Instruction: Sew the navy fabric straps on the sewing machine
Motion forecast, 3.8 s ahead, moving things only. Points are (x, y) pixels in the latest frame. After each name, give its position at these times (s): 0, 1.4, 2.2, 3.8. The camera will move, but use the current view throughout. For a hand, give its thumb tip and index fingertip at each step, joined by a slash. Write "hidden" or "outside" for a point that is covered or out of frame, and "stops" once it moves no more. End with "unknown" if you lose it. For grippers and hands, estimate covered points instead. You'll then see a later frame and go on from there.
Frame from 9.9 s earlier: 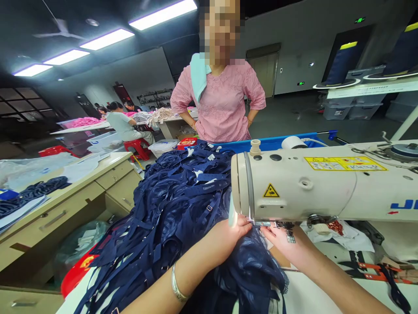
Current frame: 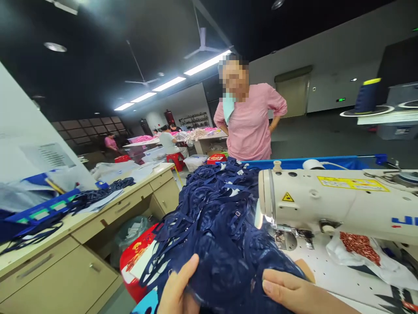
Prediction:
navy bra with straps: (230, 266) (272, 261) (274, 266) (285, 269)
right hand: (266, 284)/(262, 300) (284, 248)/(278, 245) (288, 244)/(284, 249) (301, 237)/(285, 234)

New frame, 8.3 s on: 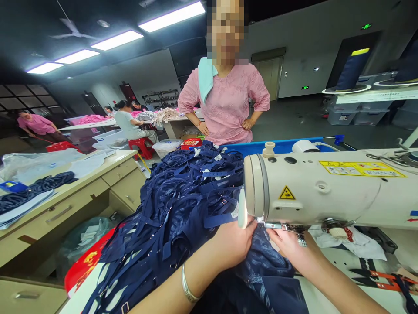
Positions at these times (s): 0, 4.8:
navy bra with straps: (265, 262) (253, 258)
left hand: (252, 236)/(257, 228) (259, 238)/(259, 239)
right hand: (278, 237)/(268, 232) (264, 233)/(264, 239)

